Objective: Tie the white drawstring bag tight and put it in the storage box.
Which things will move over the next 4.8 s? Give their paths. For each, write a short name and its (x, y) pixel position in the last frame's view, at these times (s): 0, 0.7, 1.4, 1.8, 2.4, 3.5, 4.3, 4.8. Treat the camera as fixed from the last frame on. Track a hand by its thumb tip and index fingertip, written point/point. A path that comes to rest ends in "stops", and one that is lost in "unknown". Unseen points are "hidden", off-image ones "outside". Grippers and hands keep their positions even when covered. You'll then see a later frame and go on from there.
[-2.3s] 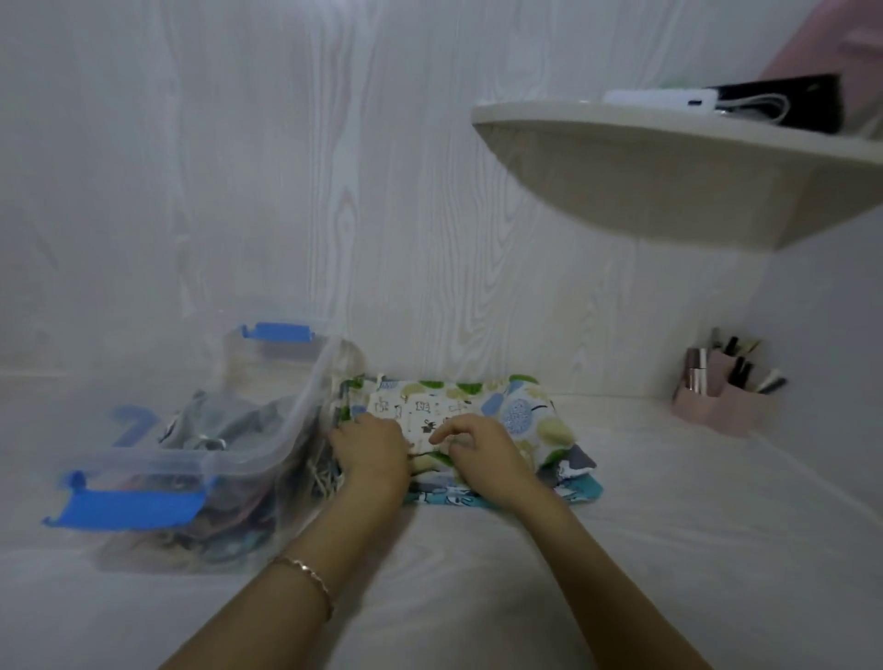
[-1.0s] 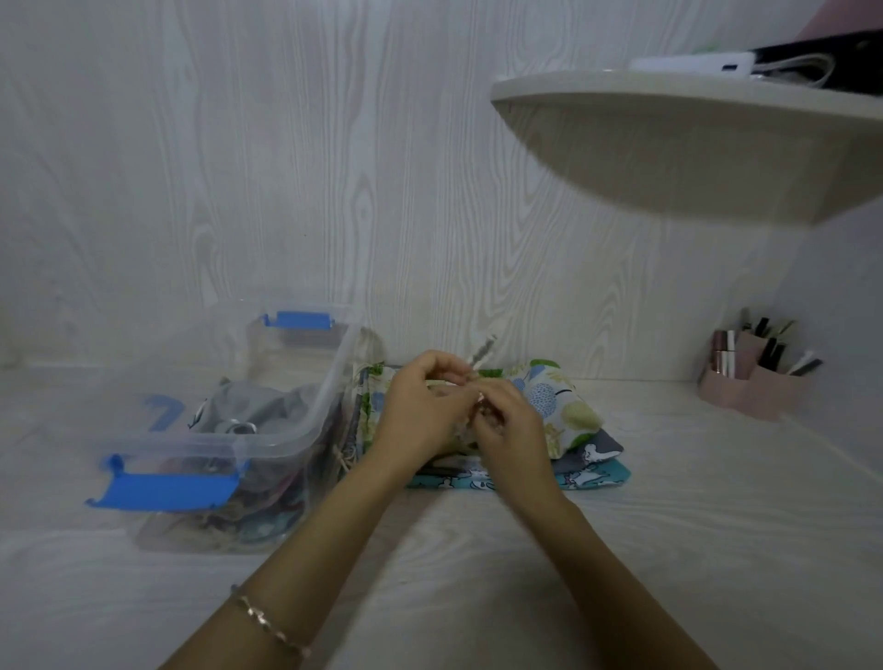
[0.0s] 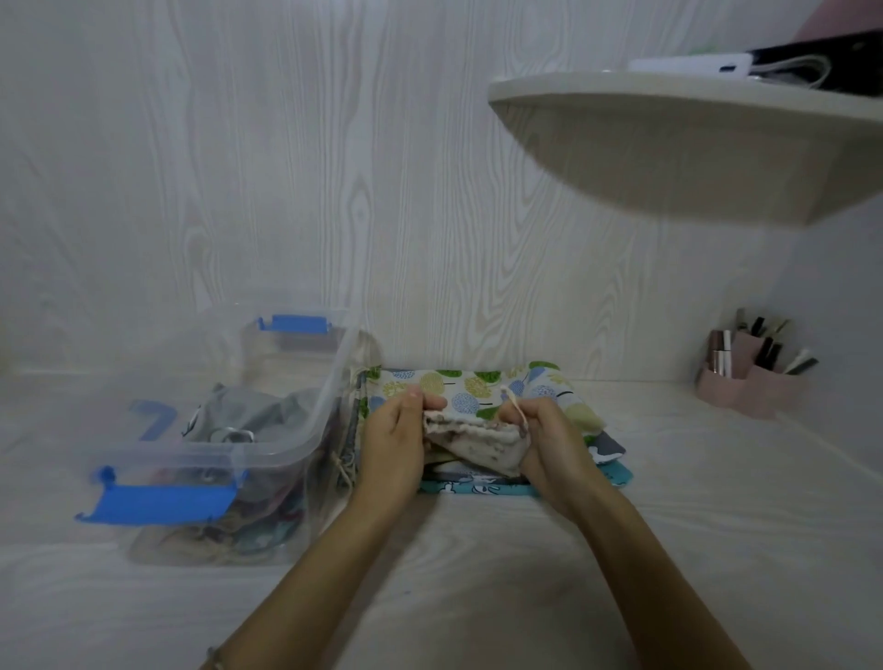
small white printed drawstring bag: (477, 443) (486, 452) (480, 482) (483, 490) (481, 481) (470, 511) (480, 474) (482, 490)
left hand: (413, 387)/(446, 411) (384, 385)/(415, 421) (481, 429)/(450, 378) (476, 454)/(483, 455) (464, 428)/(470, 452) (461, 414)/(464, 431) (434, 422)/(439, 443) (486, 453)/(478, 449)
right hand: (510, 406)/(518, 426) (541, 391)/(524, 397) (472, 414)/(458, 441) (469, 425)/(467, 431) (476, 444)/(464, 448) (464, 464)/(488, 481) (485, 408)/(484, 428) (473, 428)/(473, 452)

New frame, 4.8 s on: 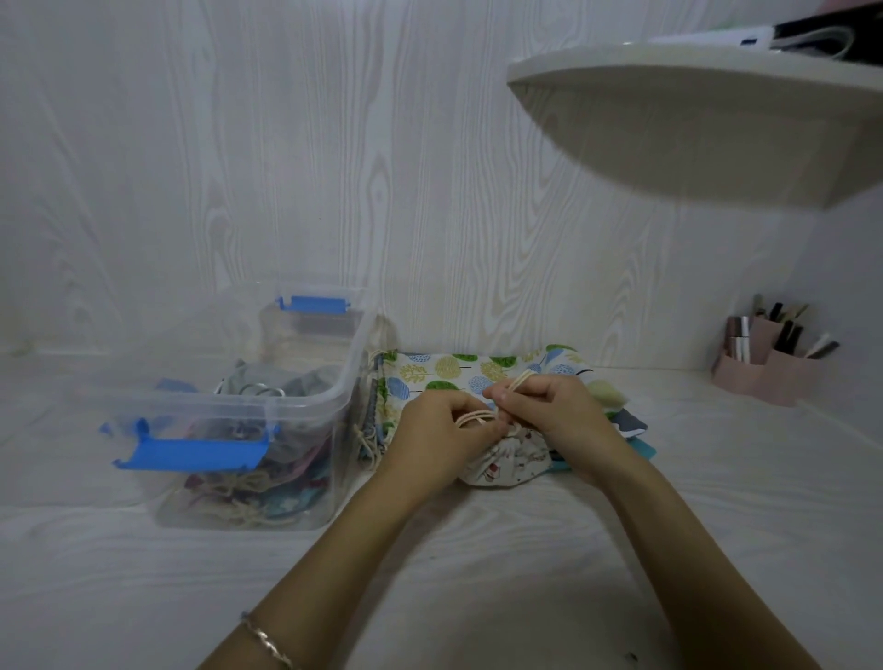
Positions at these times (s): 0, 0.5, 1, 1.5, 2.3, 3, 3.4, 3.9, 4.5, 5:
small white printed drawstring bag: (506, 457) (508, 452) (497, 454) (499, 452) (495, 441) (496, 444) (494, 444) (490, 470) (478, 477) (479, 476)
left hand: (510, 422)/(500, 419) (500, 408)/(493, 412) (475, 408)/(480, 424) (487, 409)/(481, 428) (482, 388)/(482, 409) (475, 391)/(483, 405) (473, 390)/(472, 393) (496, 417)/(501, 385) (484, 429)/(469, 414) (481, 431)/(461, 416)
right hand: (495, 398)/(496, 421) (492, 406)/(487, 389) (491, 409)/(476, 390) (493, 406)/(486, 414) (488, 396)/(482, 392) (492, 391)/(481, 423) (496, 403)/(485, 415) (486, 435)/(476, 440) (480, 442)/(490, 437) (478, 436)/(475, 429)

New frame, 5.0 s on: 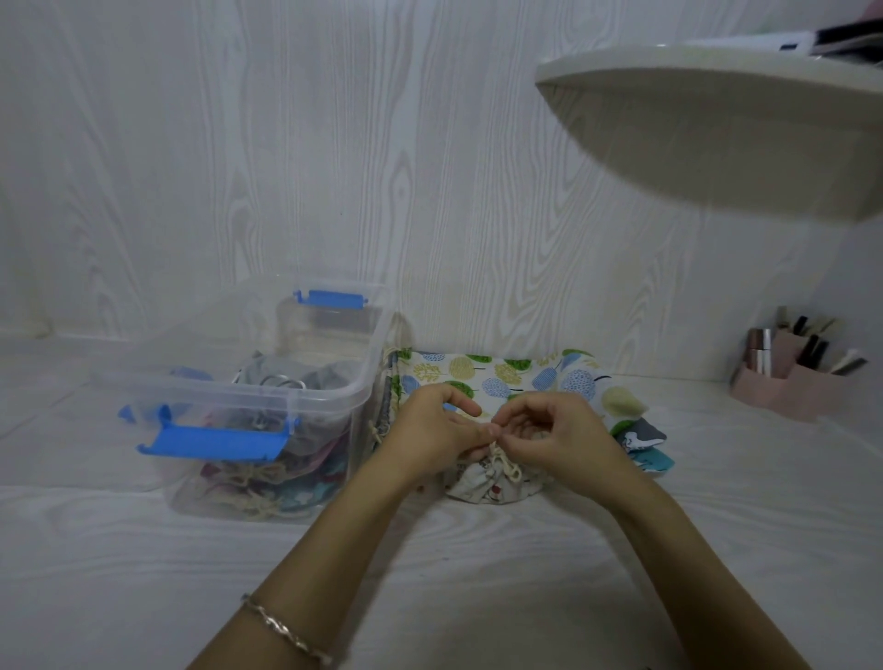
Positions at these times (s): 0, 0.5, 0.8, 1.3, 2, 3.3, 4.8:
small white printed drawstring bag: (494, 478) (500, 475) (505, 470) (503, 457) (505, 465) (534, 441) (222, 341)
left hand: (497, 433)/(477, 417) (492, 430)/(494, 409) (497, 425)/(498, 429) (495, 406)/(491, 433) (501, 409)/(505, 430) (509, 396)/(489, 389) (291, 325)/(298, 343)
right hand: (495, 438)/(492, 431) (501, 433)/(498, 438) (499, 424)/(489, 439) (501, 409)/(491, 424) (503, 417)/(501, 416) (514, 427)/(507, 381) (267, 371)/(278, 357)

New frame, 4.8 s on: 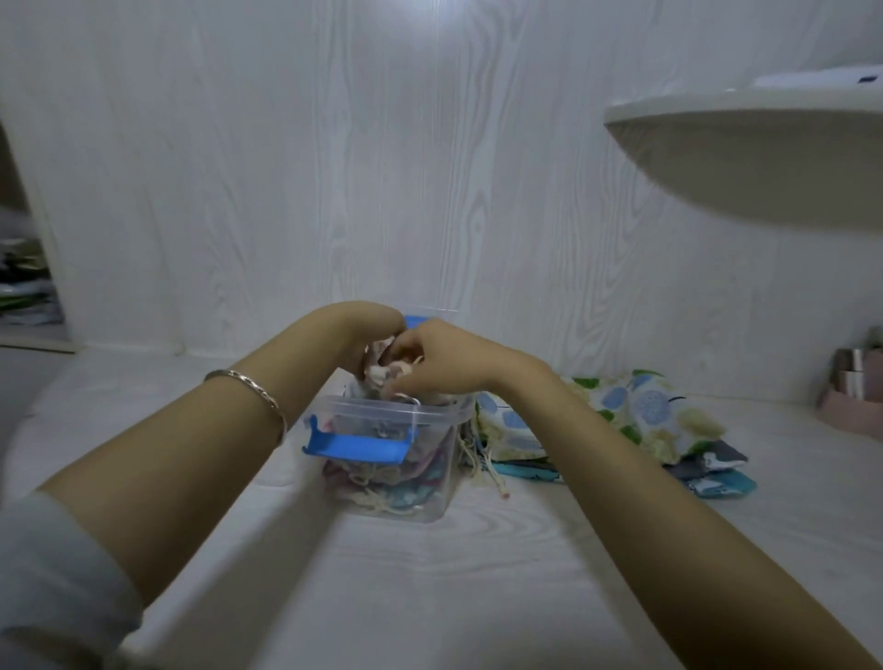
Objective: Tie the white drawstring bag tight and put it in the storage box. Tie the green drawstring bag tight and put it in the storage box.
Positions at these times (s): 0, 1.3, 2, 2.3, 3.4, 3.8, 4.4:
small white printed drawstring bag: (388, 370) (402, 395) stops
green tree-print drawstring bag: (614, 419) (603, 415) (634, 397) (653, 329) (585, 497) (622, 526) (606, 520)
left hand: (393, 349)/(397, 364) (502, 445)/(503, 440) (526, 364)/(551, 389) (536, 316)/(555, 333) (371, 223)/(398, 231) (658, 170)/(704, 197) (630, 314)/(614, 341)
right hand: (383, 389)/(387, 377) (577, 442)/(551, 432) (609, 336)/(592, 340) (687, 245)/(661, 261) (738, 327)/(716, 347) (560, 343)/(544, 350) (621, 293)/(593, 315)

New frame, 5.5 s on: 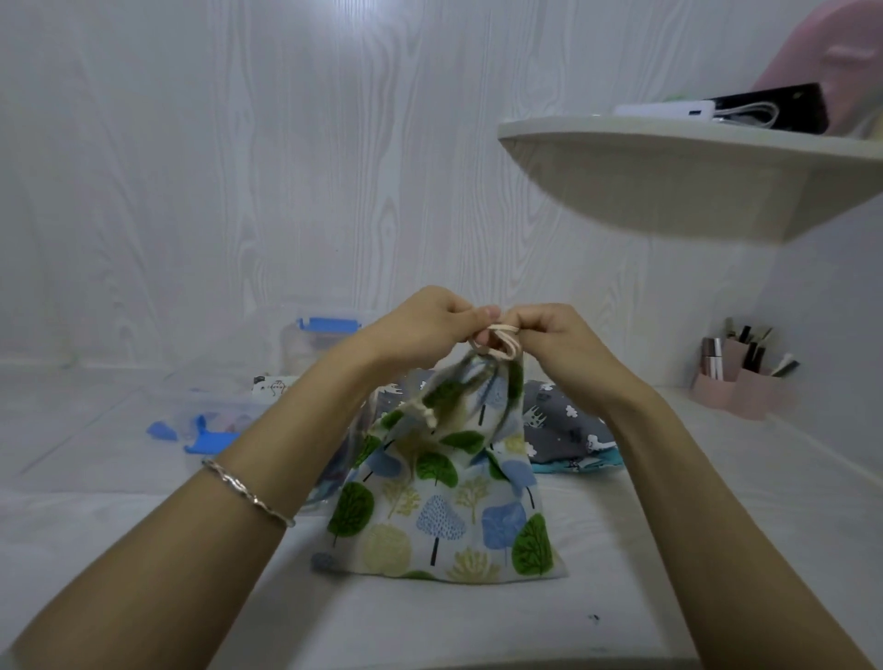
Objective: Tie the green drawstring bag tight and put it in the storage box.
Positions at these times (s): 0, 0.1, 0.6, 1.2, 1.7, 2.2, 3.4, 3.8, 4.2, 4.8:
left hand: (501, 306)/(486, 350) (502, 297)/(487, 342) (471, 284)/(459, 331) (497, 325)/(484, 334) (471, 360)/(480, 348) (489, 355)/(491, 356) (482, 340)/(475, 365) stops
right hand: (493, 346)/(478, 349) (483, 342)/(478, 336) (578, 265)/(541, 271) (458, 360)/(473, 399) (489, 339)/(493, 367) (480, 335)/(481, 342) (485, 347)/(497, 335) (476, 345)/(482, 357) (496, 348)/(486, 344) (505, 340)/(493, 346)

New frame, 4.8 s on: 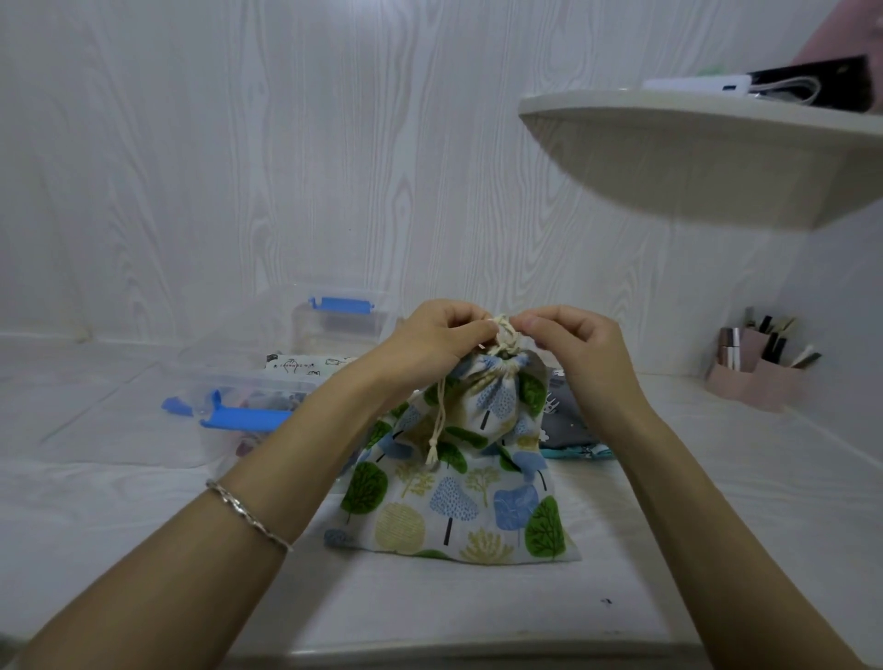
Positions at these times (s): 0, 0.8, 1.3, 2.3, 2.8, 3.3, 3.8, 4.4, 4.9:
left hand: (495, 321)/(497, 346) (502, 328)/(515, 343) (502, 330)/(517, 349) (479, 322)/(481, 334) (508, 339)/(509, 352) (511, 329)/(520, 321) (512, 363)/(492, 311) (511, 345)/(506, 357) (501, 335)/(503, 354)
right hand: (524, 321)/(512, 327) (520, 333)/(537, 325) (512, 333)/(499, 333) (554, 317)/(542, 344) (514, 372)/(538, 385) (511, 375)/(509, 381) (506, 361)/(495, 337) (519, 351)/(493, 358) (511, 338)/(510, 343)

